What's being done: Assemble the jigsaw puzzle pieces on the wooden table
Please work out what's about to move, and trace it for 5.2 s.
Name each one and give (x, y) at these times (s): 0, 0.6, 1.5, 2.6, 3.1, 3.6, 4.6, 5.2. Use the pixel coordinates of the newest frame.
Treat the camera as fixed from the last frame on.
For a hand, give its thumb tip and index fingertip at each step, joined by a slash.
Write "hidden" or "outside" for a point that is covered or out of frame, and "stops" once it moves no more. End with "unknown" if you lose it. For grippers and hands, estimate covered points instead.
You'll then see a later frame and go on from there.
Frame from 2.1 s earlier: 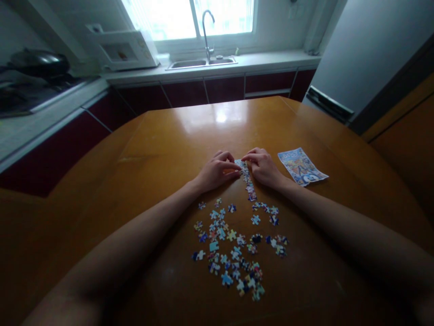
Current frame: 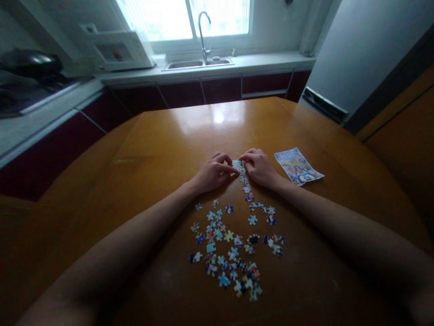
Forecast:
left hand: (234, 173)/(240, 175) (230, 169)/(240, 168) stops

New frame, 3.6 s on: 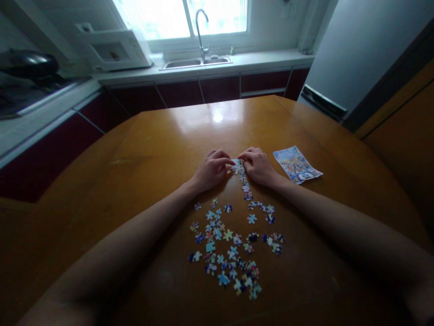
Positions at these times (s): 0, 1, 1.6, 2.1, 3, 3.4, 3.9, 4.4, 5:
light blue patterned jigsaw piece: (221, 226) (221, 226) (221, 226) (221, 226) (224, 219) (227, 216) (238, 199) (230, 164) (234, 164)
left hand: (225, 166)/(235, 167) (226, 166)/(234, 170) (228, 167)/(234, 171) (218, 218)/(222, 221) (223, 217)/(229, 223) (226, 212)/(227, 223) (230, 206)/(245, 212) (231, 164)/(230, 164) (233, 164)/(231, 161)

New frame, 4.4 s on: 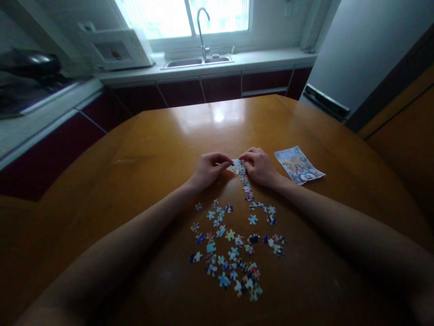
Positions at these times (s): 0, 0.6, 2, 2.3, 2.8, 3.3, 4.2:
light blue patterned jigsaw piece: (231, 164) (235, 164) (238, 176) stops
left hand: (232, 164)/(231, 164) (234, 164)/(232, 161) (237, 178)/(240, 179) (237, 178)/(239, 179) (232, 173)/(241, 176) (225, 171)/(236, 177) (226, 171)/(238, 176)

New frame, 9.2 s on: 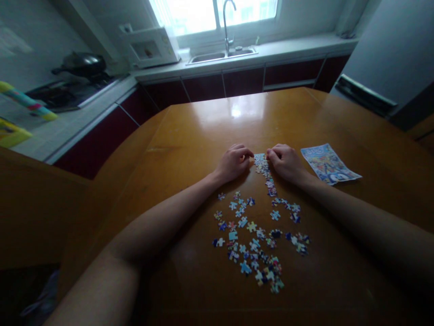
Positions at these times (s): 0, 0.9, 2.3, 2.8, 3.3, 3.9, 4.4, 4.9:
grayish purple jigsaw piece: (221, 197) (221, 197) (225, 165) (225, 164) (227, 165) (229, 165) (246, 169) (260, 171)
left hand: (248, 157)/(253, 159) (245, 157)/(250, 158) (214, 169)/(220, 171) (220, 166)/(225, 164) (226, 166)/(226, 167) (225, 169)/(226, 168) (244, 170)/(244, 169) (262, 171)/(264, 173)

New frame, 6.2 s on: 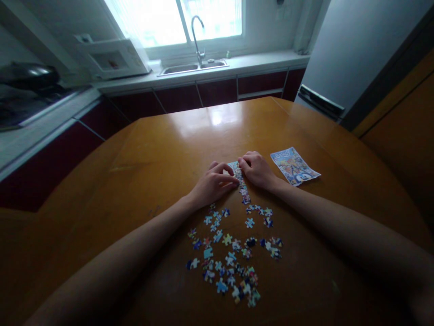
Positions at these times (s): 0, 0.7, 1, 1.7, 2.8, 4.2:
left hand: (237, 186)/(240, 185) (227, 177)/(235, 179) (226, 180)/(237, 186) (225, 176)/(238, 182) (223, 174)/(236, 179) (227, 177)/(239, 184)

